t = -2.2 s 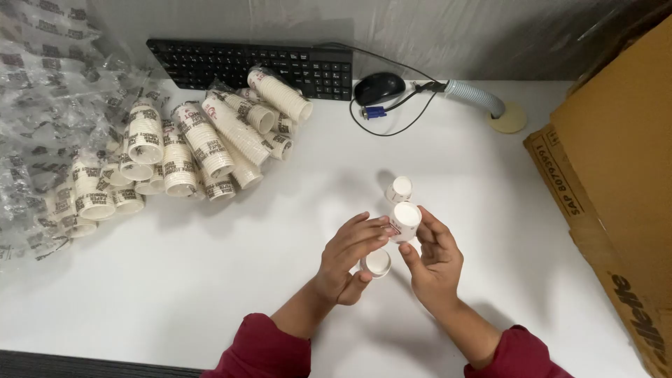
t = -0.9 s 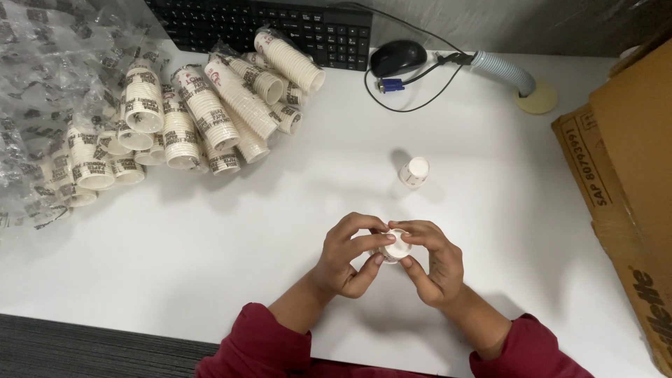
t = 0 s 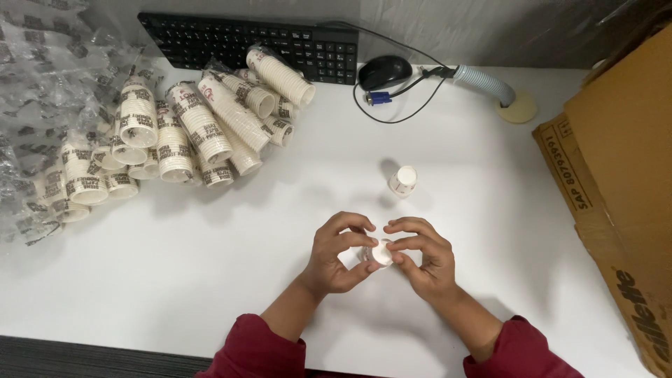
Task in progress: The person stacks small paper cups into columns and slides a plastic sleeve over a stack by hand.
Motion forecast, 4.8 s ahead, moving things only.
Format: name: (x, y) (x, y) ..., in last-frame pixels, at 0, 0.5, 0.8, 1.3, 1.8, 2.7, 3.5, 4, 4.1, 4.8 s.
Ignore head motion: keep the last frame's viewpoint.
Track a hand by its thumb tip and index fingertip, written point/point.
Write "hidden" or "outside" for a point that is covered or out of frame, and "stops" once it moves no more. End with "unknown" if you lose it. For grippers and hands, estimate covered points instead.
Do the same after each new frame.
white paper cup with red print: (403, 180) (403, 180) (406, 183) (401, 196) (389, 211) (414, 203) (419, 244) (410, 242) (408, 241) (391, 252)
left hand: (380, 263)/(375, 243) (350, 241)/(372, 213) (391, 289)/(398, 250) (372, 217)/(361, 179) (382, 227)/(377, 199) (373, 218)/(365, 180) (378, 293)/(383, 226) (372, 318)/(394, 256) (370, 317)/(390, 257) (381, 265)/(378, 250)
right hand: (391, 254)/(390, 247) (399, 211)/(414, 174) (396, 202)/(420, 161) (394, 212)/(402, 181) (384, 225)/(392, 201) (412, 212)/(420, 185) (427, 256)/(434, 224) (421, 253)/(429, 224) (423, 247)/(438, 226) (403, 262)/(405, 242)

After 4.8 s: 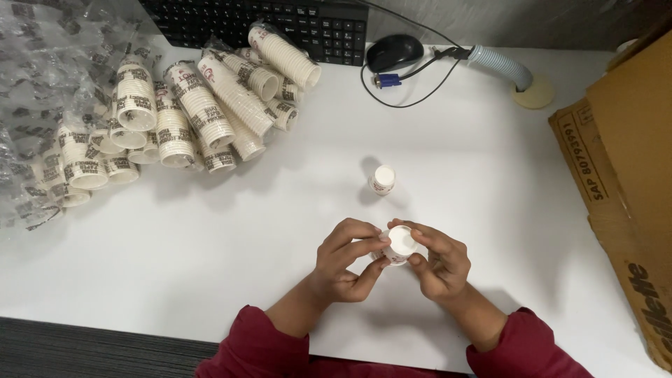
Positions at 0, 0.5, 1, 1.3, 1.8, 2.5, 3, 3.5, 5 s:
white paper cup with red print: (382, 180) (382, 180) (382, 180) (382, 180) (377, 191) (380, 192) (383, 191) (387, 194) (430, 230)
left hand: (387, 256)/(385, 242) (380, 253)/(385, 241) (382, 262)/(379, 257) (338, 229)/(352, 204) (373, 214)/(371, 175) (374, 213)/(371, 185) (376, 213)/(379, 179) (379, 211)/(373, 187) (393, 303)/(404, 246)
right hand: (409, 253)/(413, 233) (396, 258)/(404, 239) (393, 260)/(401, 249) (431, 250)/(421, 215) (382, 216)/(367, 200) (400, 218)/(376, 197) (403, 215)/(373, 203) (414, 219)/(374, 205) (419, 280)/(434, 240)

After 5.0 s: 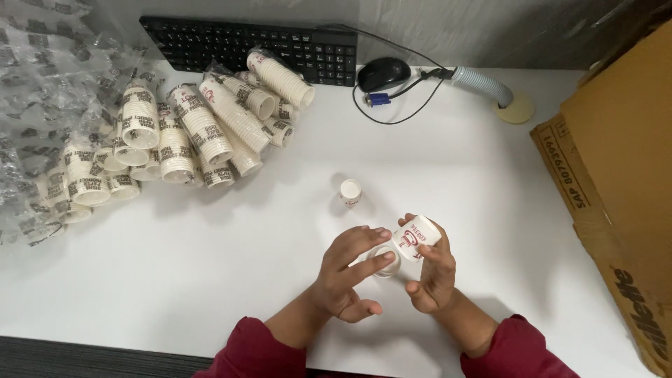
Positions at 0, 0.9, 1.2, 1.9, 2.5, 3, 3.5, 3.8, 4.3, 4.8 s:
white paper cup with red print: (415, 237) (385, 252) (396, 261) (383, 264) (380, 265) (380, 265) hidden hidden hidden hidden
white paper cup with red print: (350, 193) (350, 193) (350, 193) (350, 193) (350, 193) (361, 205) (382, 253) (387, 269) (387, 260) (381, 263)
left hand: (382, 308)/(391, 254) (373, 265)/(371, 234) (375, 268)/(389, 246) (367, 266)/(376, 261) (348, 220)/(327, 188) (357, 217)/(353, 183) (360, 243)/(373, 231) (364, 271)/(377, 256) (374, 270)/(378, 250) (370, 274)/(374, 254)
right hand: (408, 286)/(419, 246) (397, 272)/(403, 252) (398, 272)/(414, 255) (390, 273)/(396, 259) (427, 244)/(397, 211) (395, 225)/(378, 207) (395, 258)/(402, 231) (392, 278)/(390, 257) (393, 270)/(392, 250) (389, 275)/(386, 252)

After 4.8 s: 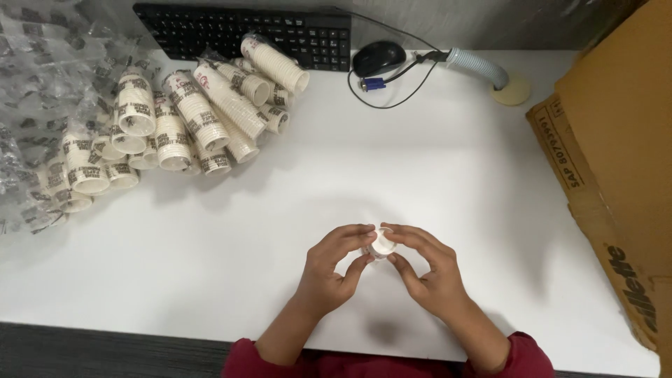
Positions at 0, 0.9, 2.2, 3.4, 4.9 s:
bunch of loose paper cups: hidden hidden outside outside (391, 143)
left hand: (371, 255)/(374, 234) (378, 275)/(375, 246) outside outside (380, 184)/(383, 124)
right hand: (390, 256)/(386, 232) (387, 282)/(396, 242) outside outside (398, 161)/(409, 113)

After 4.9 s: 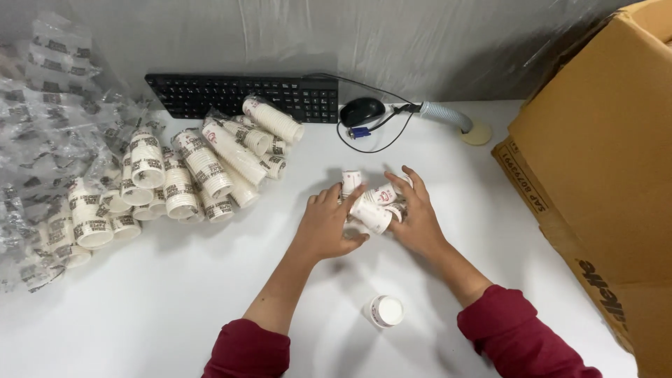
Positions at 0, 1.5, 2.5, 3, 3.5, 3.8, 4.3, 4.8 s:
bunch of loose paper cups: (372, 202) (359, 195) stops
white paper cup with red print: (370, 214) (357, 226) (357, 226) (367, 226) (364, 226) (375, 223) (371, 222) (369, 226)
short stack of paper cups: (381, 220) (367, 235) (367, 235) (375, 234) (372, 235) (368, 226) stops
left hand: (364, 240)/(363, 185) (331, 217)/(306, 183) (366, 259)/(366, 239) (365, 253)/(357, 238) (365, 255)/(365, 233) (366, 255)/(368, 242) (368, 259)/(368, 242) (372, 274)/(380, 247)
right hand: (378, 218)/(386, 176) (382, 256)/(383, 251) (377, 259)/(372, 238) (380, 248)/(395, 233) (378, 252)/(378, 230) (381, 249)/(394, 244) (381, 255)/(367, 241) (379, 253)/(360, 237)

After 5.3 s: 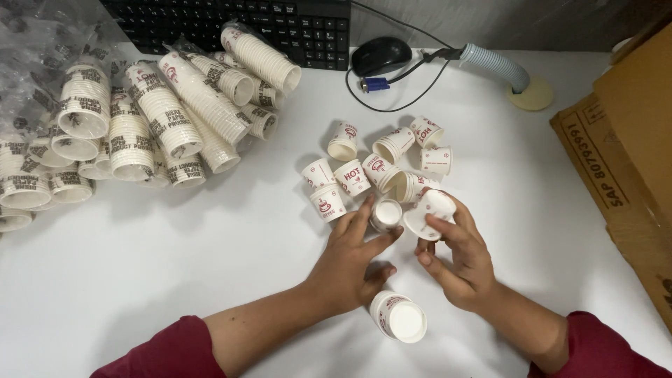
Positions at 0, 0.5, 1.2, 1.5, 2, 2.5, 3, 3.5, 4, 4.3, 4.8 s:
white paper cup with red print: (430, 214) (467, 304) (456, 289) (448, 294) (443, 315) (433, 338) (421, 323) (413, 309) (412, 309) (412, 309) (412, 317)
left hand: (392, 274)/(401, 230) (386, 369)/(386, 286) (393, 373)/(370, 305) outside/(409, 314) outside/(412, 321) outside/(404, 349) (400, 344)/(397, 326) (395, 331)/(395, 308) (394, 327)/(397, 309) (392, 325)/(398, 308) (392, 331)/(398, 319)
right hand: (421, 254)/(418, 224) (473, 339)/(485, 310) (458, 322)/(488, 268) (456, 324)/(476, 269) (458, 345)/(466, 276) (445, 338)/(466, 307) (428, 333)/(436, 318) (425, 322)/(427, 298) (424, 325)/(423, 292) (423, 323)/(424, 293) (425, 318)/(422, 297)

